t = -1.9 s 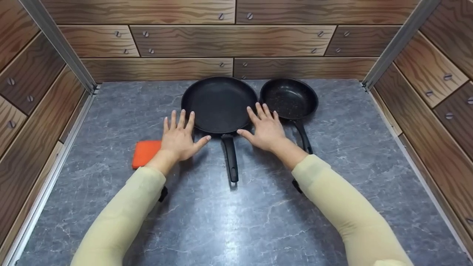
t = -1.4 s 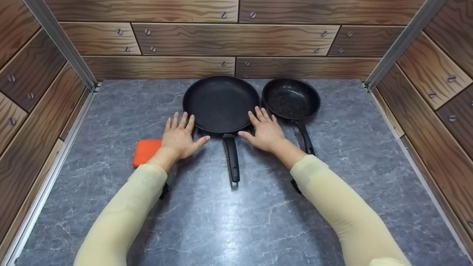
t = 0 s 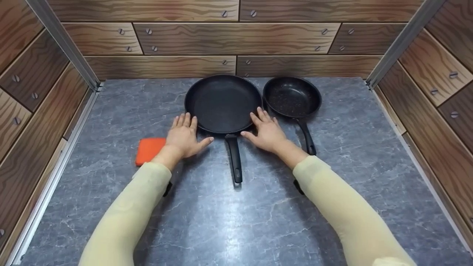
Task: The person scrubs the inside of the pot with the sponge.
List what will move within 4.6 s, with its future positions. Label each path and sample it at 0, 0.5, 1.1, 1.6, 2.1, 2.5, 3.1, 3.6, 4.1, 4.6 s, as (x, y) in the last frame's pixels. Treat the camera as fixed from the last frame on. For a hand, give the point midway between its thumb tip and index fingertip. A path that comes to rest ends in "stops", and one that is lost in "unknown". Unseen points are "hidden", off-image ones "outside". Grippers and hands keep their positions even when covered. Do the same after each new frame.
large black frying pan: (224, 105) (226, 109) (228, 113) (230, 117) (231, 121) (232, 123) stops

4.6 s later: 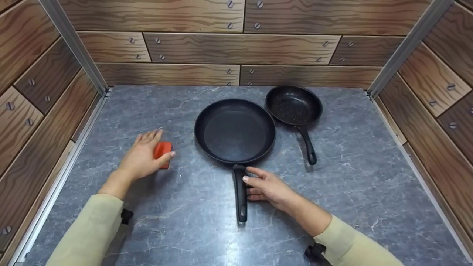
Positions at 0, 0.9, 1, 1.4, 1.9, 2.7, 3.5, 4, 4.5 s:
orange sponge: (157, 154) (157, 155) (157, 155) (158, 155) (169, 147) (207, 138) (216, 148) (220, 151) (228, 155)
left hand: (178, 145) (171, 156) (171, 156) (171, 156) (181, 150) (218, 143) (228, 153) (231, 156) (239, 160)

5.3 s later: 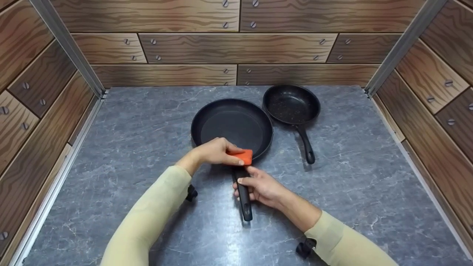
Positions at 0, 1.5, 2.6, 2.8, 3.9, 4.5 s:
orange sponge: (240, 157) (263, 139) (266, 131) (265, 131) (261, 127) (257, 123)
left hand: (252, 160) (273, 142) (273, 135) (273, 136) (268, 136) (263, 129)

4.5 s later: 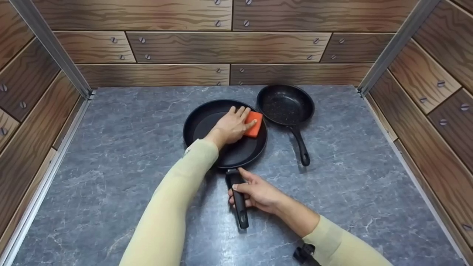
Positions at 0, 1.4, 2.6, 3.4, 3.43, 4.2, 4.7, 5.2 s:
orange sponge: (251, 124) (237, 113) (213, 110) (206, 113) (206, 113) (204, 115) (198, 121) (194, 127)
left hand: (257, 130) (247, 119) (225, 114) (218, 117) (217, 118) (213, 126) (206, 130) (201, 138)

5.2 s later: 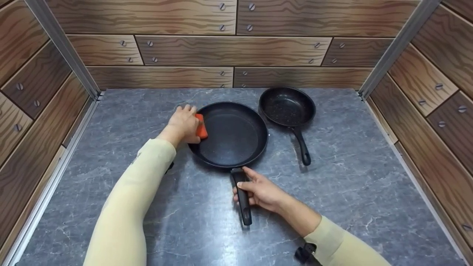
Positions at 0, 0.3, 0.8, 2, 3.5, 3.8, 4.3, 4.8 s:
orange sponge: (198, 127) (198, 130) (198, 137) (203, 150) (231, 158) (239, 156) (247, 149) (251, 140)
left hand: (204, 137) (203, 140) (208, 146) (214, 155) (241, 160) (248, 159) (256, 153) (260, 146)

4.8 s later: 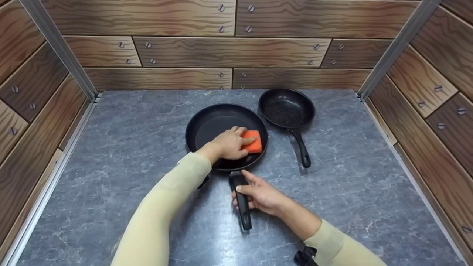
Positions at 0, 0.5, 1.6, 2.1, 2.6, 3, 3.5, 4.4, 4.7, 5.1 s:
orange sponge: (251, 142) (248, 133) (228, 124) (218, 124) (215, 128) (213, 131) (213, 137) (219, 149) (225, 153) (233, 154)
left hand: (260, 148) (256, 141) (239, 131) (229, 133) (225, 136) (223, 139) (221, 145) (227, 157) (234, 161) (241, 163)

